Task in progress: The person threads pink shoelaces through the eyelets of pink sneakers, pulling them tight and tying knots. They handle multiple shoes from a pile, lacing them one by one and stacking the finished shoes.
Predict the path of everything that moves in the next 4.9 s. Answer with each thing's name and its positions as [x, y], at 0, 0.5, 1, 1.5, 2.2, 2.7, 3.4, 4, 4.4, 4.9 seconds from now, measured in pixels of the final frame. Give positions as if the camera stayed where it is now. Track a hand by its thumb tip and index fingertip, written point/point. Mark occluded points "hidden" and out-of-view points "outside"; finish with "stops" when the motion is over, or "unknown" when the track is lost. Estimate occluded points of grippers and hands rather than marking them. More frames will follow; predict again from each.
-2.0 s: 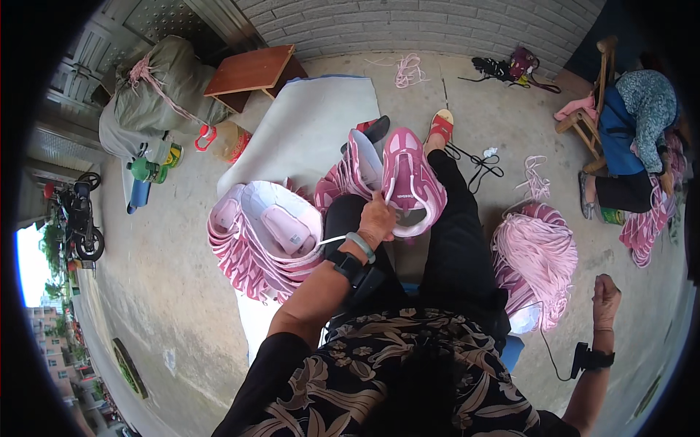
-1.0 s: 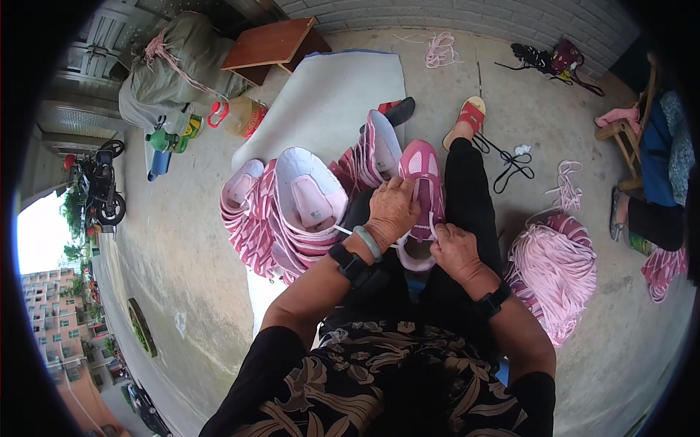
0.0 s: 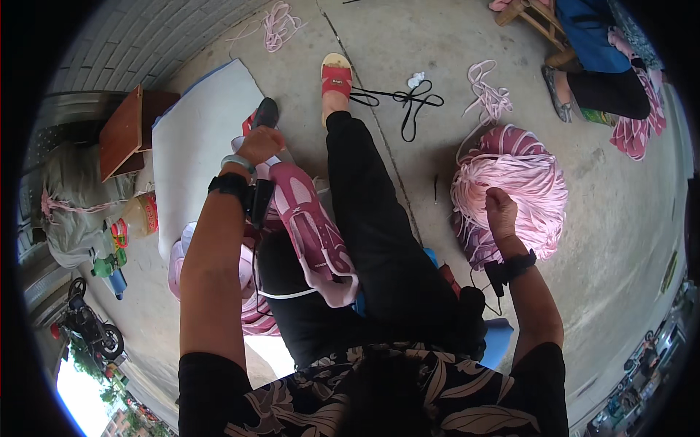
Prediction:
bundle of pink shoelaces: [514, 197] [514, 197] [514, 197] [514, 197] [514, 197] [514, 197] [514, 197] [513, 196] [510, 193] [507, 173]
left hand: [273, 152]/[274, 151] [234, 206]/[238, 207] [254, 244]/[259, 244] [265, 265]/[268, 263] [272, 262]/[270, 264] stops
right hand: [483, 194]/[481, 190] [478, 191]/[475, 186] [487, 189]/[487, 185] [479, 188]/[475, 182] [477, 188]/[473, 184] [481, 190]/[481, 185] [460, 186]/[465, 185] [462, 195]/[468, 195] [462, 183]/[468, 183] [496, 154]/[496, 157]

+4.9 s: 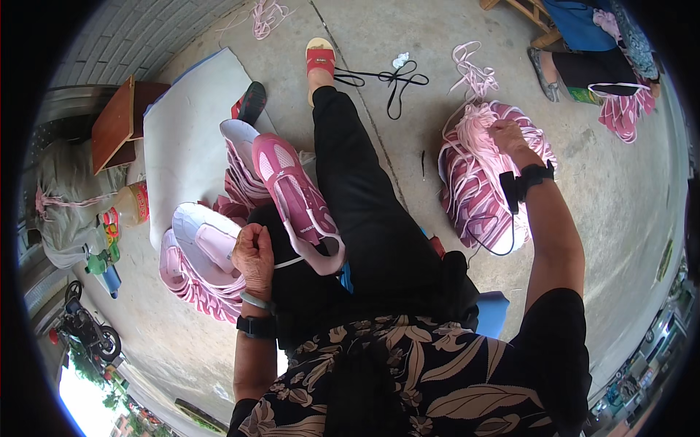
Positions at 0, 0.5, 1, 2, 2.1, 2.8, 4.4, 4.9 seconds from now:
pink shoelace: hidden [365, 153] [317, 202] [311, 192] [308, 192] [308, 177] [296, 172] [295, 178]
left hand: [263, 229]/[261, 232] [247, 245]/[227, 212] [222, 282]/[228, 278] [299, 210]/[295, 208] [301, 208]/[295, 206] [310, 209]/[278, 191] [298, 193]/[284, 181] [293, 202]/[284, 187]
right hand: [486, 129]/[486, 131] [228, 187]/[241, 187] [515, 89]/[515, 88] [330, 169]/[325, 161] [323, 178]/[315, 169] [312, 175]/[311, 174] [309, 170]/[313, 168] [304, 173]/[308, 174]

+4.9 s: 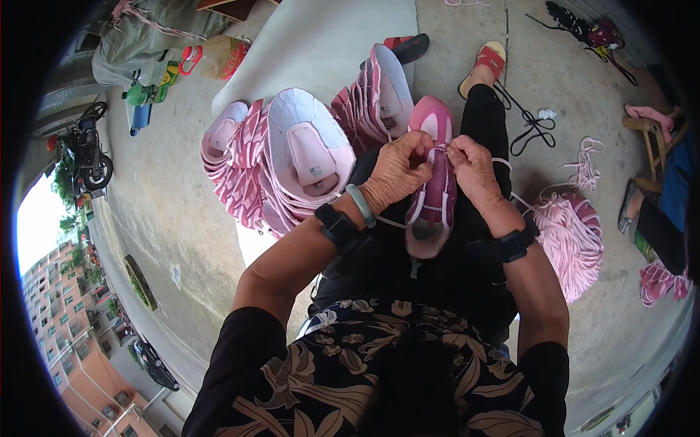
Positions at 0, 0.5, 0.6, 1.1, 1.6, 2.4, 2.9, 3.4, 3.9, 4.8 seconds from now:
pink shoelace: [440, 147] [433, 152] [438, 150] [441, 148] [430, 152] hidden hidden hidden [385, 265] [440, 153]
left hand: [425, 166]/[430, 148] [419, 167]/[427, 151] [422, 164]/[429, 148] [422, 148]/[416, 142] [384, 166]/[387, 134] unknown
right hand: [448, 149]/[451, 152] [441, 155]/[446, 157] [443, 155]/[447, 156] [450, 159]/[449, 151] [466, 159]/[469, 152] unknown

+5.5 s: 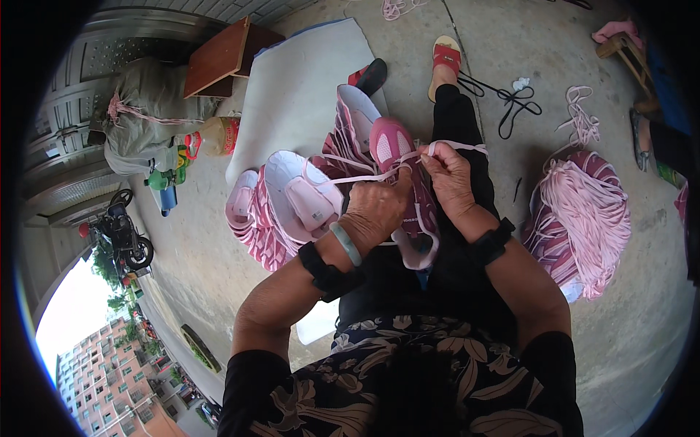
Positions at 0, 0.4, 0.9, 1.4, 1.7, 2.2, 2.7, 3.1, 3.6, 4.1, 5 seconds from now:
pink shoelace: [405, 161] [404, 161] [395, 163] [385, 174] [383, 163] [385, 159] [385, 158] [384, 159] [388, 168] [386, 167] [379, 169]
left hand: [394, 196]/[403, 169] [392, 196]/[402, 168] [362, 178]/[360, 162] [373, 179]/[377, 181] [389, 173]/[394, 177] [387, 163]/[389, 172] [409, 186]/[383, 158] [403, 199]/[379, 164] [407, 204]/[385, 169] [403, 201]/[385, 170] [390, 194]/[382, 172]
right hand: [422, 156]/[425, 156] [421, 161]/[424, 158] [417, 163]/[428, 155] [408, 197]/[399, 176] [413, 187]/[402, 161] [414, 186]/[403, 155] [414, 169]/[401, 150] [402, 179]/[392, 154] [416, 185]/[396, 157] [415, 189]/[400, 159] [400, 178]/[392, 171]

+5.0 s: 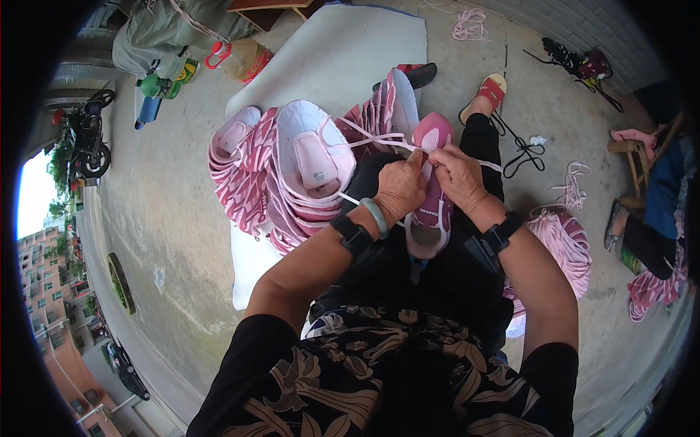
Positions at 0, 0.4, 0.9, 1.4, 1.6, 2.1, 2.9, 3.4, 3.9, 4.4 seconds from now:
pink shoelace: [421, 151] [425, 149] [427, 156] [437, 164] [450, 166] [448, 169] [440, 169] [447, 172] [453, 173] [454, 177]
left hand: [419, 177]/[419, 156] [418, 175]/[421, 154] [417, 169]/[426, 159] [418, 167]/[417, 161] [428, 172]/[424, 153] [430, 164]/[438, 153] [422, 168]/[433, 151] [437, 158]/[428, 131] [451, 182]/[428, 119] [440, 175]/[436, 121]
right hand: [438, 166]/[435, 157] [431, 169]/[436, 154] [435, 166]/[437, 159] [472, 199]/[476, 198] [546, 295]/[548, 299] [493, 212]/[497, 200] [526, 288]/[525, 296] [493, 246]/[507, 224] [451, 195]/[467, 158] [463, 193]/[459, 166]

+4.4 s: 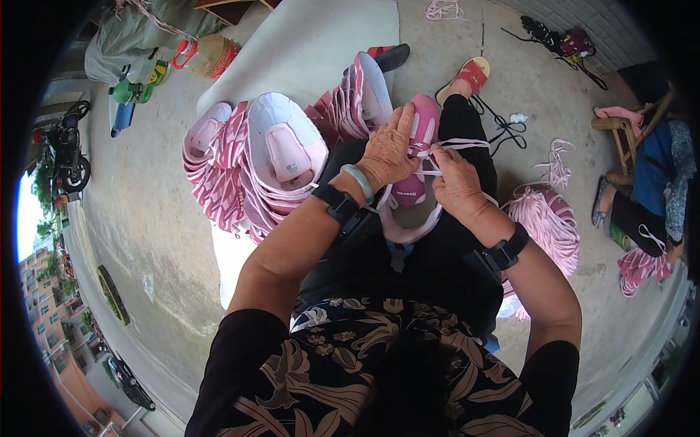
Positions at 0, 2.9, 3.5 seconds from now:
pink sneaker upper: [415, 166] [416, 190] [416, 190]
pink shoelace: [430, 160] [431, 204] [420, 200]
left hand: [416, 158]/[408, 102] [426, 225]/[432, 200] [448, 263]/[484, 198]
right hand: [440, 176]/[435, 148] [433, 227]/[429, 213] [459, 244]/[465, 236]

